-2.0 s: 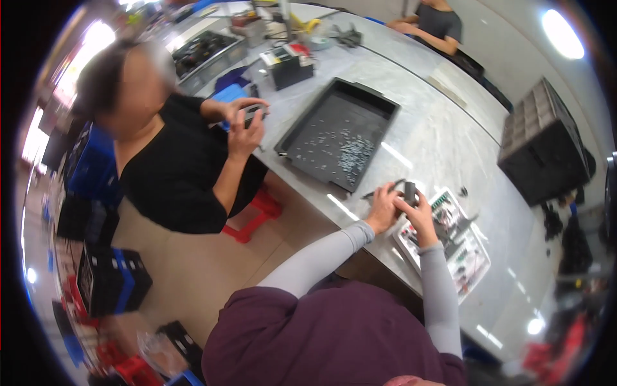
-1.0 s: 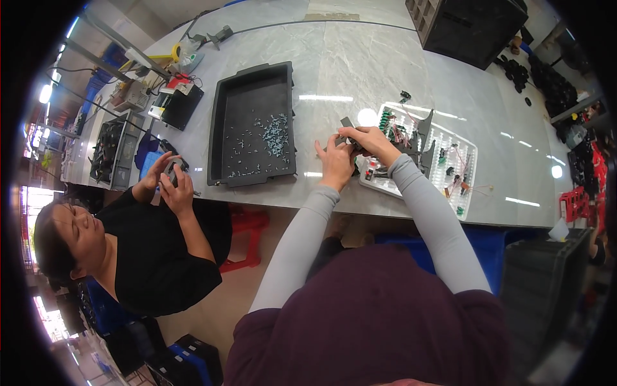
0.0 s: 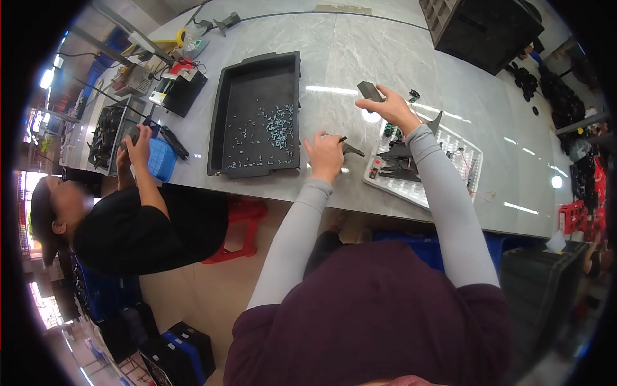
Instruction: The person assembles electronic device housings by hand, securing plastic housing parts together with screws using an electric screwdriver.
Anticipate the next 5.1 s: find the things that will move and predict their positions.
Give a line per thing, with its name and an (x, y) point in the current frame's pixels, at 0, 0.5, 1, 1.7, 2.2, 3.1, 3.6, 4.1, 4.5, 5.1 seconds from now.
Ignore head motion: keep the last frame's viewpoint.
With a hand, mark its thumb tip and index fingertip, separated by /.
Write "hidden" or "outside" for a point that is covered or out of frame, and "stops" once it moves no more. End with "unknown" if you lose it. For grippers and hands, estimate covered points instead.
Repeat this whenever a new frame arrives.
gray plastic housing cover half: (369, 93) (357, 111) (362, 114) stops
gray plastic housing base half: (339, 147) (327, 160) (336, 165) (333, 171) (341, 160) (361, 137) (377, 135) (381, 138) (349, 105) (350, 116)
dark gray tapered plastic panel with wired electronics: (352, 150) (346, 143) (346, 146) (337, 145) (350, 134) (379, 109) (402, 107) (407, 109) (431, 127) (504, 115)
left hand: (342, 144)/(340, 141) (321, 176)/(311, 153) (323, 173)/(319, 158) (329, 163)/(339, 159) (347, 145)/(354, 140) (385, 134)/(386, 121) (401, 134)/(402, 120) (403, 137)/(406, 124) (383, 107)/(385, 95) (358, 110)/(348, 90)
right hand: (361, 102)/(373, 93) (355, 119)/(363, 100) (342, 164)/(344, 163) (350, 160)/(353, 144) (357, 137)/(355, 129) (384, 115)/(382, 114) (406, 116)/(402, 111) (412, 119)/(412, 121) (431, 131)/(429, 130) (509, 117)/(496, 112)

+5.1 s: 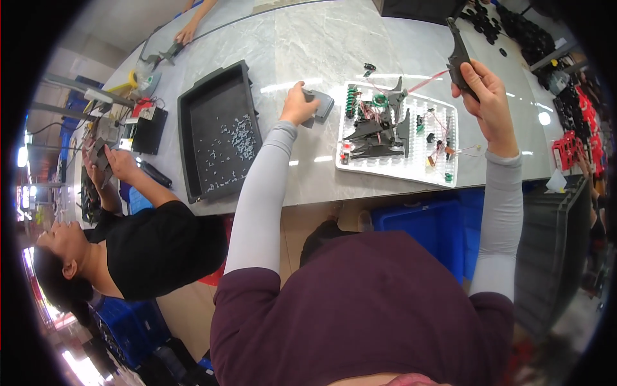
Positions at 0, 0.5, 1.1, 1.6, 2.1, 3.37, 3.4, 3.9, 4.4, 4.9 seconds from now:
gray plastic housing cover half: (323, 104) (328, 98) (311, 112) (315, 131) (316, 136) (334, 163) (338, 166) (395, 212) (409, 208) (376, 263)
gray plastic housing base half: (309, 108) (322, 98) (304, 106) (308, 123) (306, 128) (330, 153) (336, 155) (384, 207) (407, 203) (376, 261)
dark gray tapered plastic panel with wired electronics: (460, 64) (493, 113) (450, 121) (454, 128) (462, 118) (447, 127) stops
left hand: (316, 101)/(302, 83) (331, 110)/(319, 85) (307, 101)/(309, 91) (305, 119)/(311, 108) (304, 126)/(309, 113) (328, 152)/(332, 136) (337, 155)/(341, 139) (379, 182)/(393, 185) (352, 217)/(348, 208) (274, 297)/(271, 298)
right hand: (465, 64)/(450, 64) (496, 113)/(486, 113) (450, 124)/(446, 122) (455, 130)/(450, 130) (462, 121)/(464, 119) (443, 149)/(443, 140) (438, 154)/(438, 144) (378, 225)/(387, 183) (405, 207)/(411, 187) (377, 260)/(381, 249)

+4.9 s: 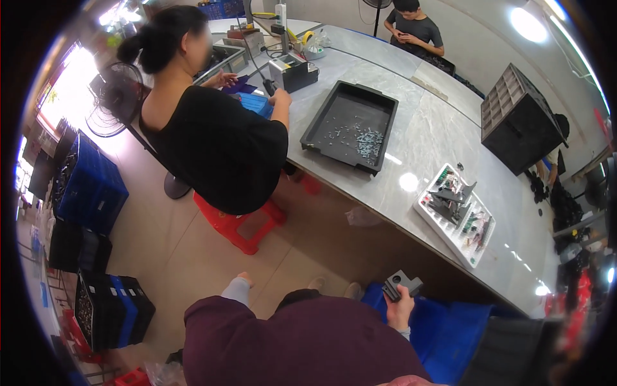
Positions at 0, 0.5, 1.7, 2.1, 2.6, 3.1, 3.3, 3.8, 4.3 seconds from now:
gray plastic housing cover half: (403, 286) (413, 277) (403, 298) (404, 302) (402, 296) (404, 299) stops
gray plastic housing base half: (397, 289) (407, 281) (400, 298) (401, 303) (400, 297) (402, 300) stops
left hand: (252, 282)/(248, 281) (307, 274)/(305, 265) (295, 278)/(293, 272) (289, 280)/(288, 274) (292, 275)/(291, 269) (291, 277)/(291, 272) stops
right hand: (401, 286)/(405, 282) (412, 279)/(415, 274) (394, 303)/(406, 294) (393, 308)/(406, 300) (391, 305)/(404, 295) (390, 307)/(403, 298) stops

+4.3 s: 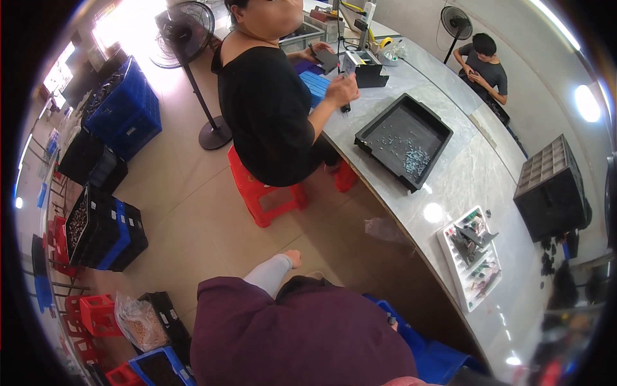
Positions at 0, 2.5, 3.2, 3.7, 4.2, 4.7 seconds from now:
gray plastic housing cover half: (392, 321) (418, 303) (465, 205) (424, 260) (459, 228) (471, 220)
gray plastic housing base half: (390, 321) (416, 302) (461, 206) (421, 261) (454, 230) (466, 221)
left hand: (298, 263)/(299, 258) (316, 258)/(315, 251) (281, 285)/(279, 277) (313, 263)/(311, 254) (284, 281)/(281, 274) (289, 281)/(287, 274)
right hand: (378, 321)/(392, 320) (409, 307)/(425, 301) (461, 205)/(459, 206) (419, 268)/(437, 255) (455, 236)/(458, 226) (467, 225)/(472, 219)

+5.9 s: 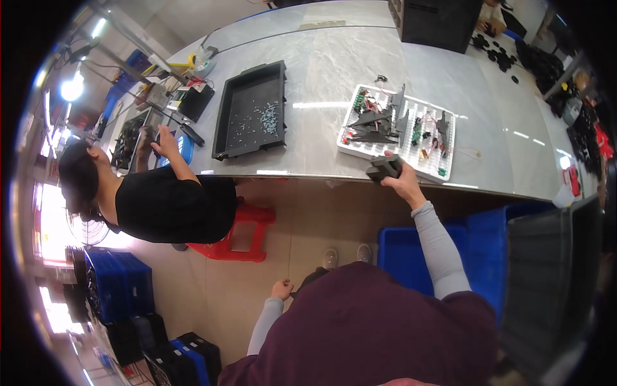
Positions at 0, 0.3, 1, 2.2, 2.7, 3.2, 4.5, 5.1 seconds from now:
gray plastic housing cover half: (385, 168) (384, 175) (437, 168) (452, 165) (387, 320) (329, 347) outside outside
gray plastic housing base half: (382, 172) (381, 178) (433, 171) (448, 167) (386, 317) (330, 345) outside outside
left hand: (292, 286)/(288, 282) (292, 275)/(289, 270) (290, 270)/(287, 266) (383, 99)/(386, 97) (401, 102)/(409, 97) (383, 317)/(386, 314) outside outside
right hand: (383, 180)/(386, 153) (381, 185)/(386, 155) (438, 175)/(437, 164) (447, 177)/(456, 154) (385, 316)/(388, 320) (326, 343)/(331, 351) outside outside

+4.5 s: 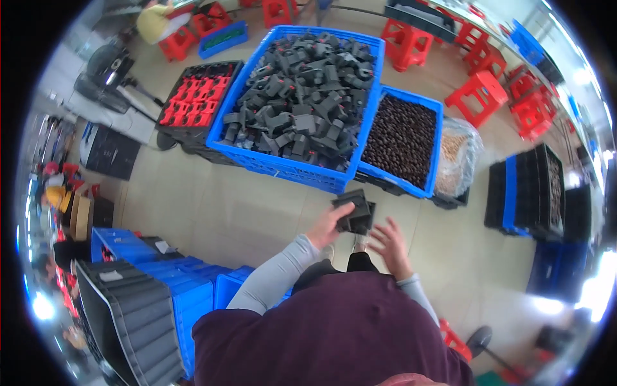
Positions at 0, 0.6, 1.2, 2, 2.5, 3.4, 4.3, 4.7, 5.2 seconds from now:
gray plastic housing cover half: (353, 207) (312, 197) (189, 204) (107, 211) (138, 221) (194, 130) (240, 67) (225, 71) (177, 92)
gray plastic housing base half: (359, 218) (313, 202) (191, 207) (108, 210) (140, 221) (194, 132) (238, 70) (224, 73) (175, 93)
black tray of red and black housings: (199, 96) (199, 96) (199, 96) (199, 96) (199, 96) (199, 96) (202, 96) (202, 97) (174, 125)
left hand: (349, 206)/(356, 201) (308, 206)/(297, 191) (182, 203)/(186, 202) (184, 261)/(187, 263) (219, 287)/(222, 287) (184, 244)/(186, 245) (177, 132)/(177, 136) (181, 133)/(180, 140) (155, 172)/(156, 172)
right hand: (396, 229)/(392, 220) (310, 200)/(301, 195) (187, 209)/(188, 198) (102, 210)/(103, 212) (131, 222)/(133, 219) (188, 124)/(198, 120) (240, 65)/(242, 63) (222, 69)/(225, 69) (178, 91)/(178, 91)

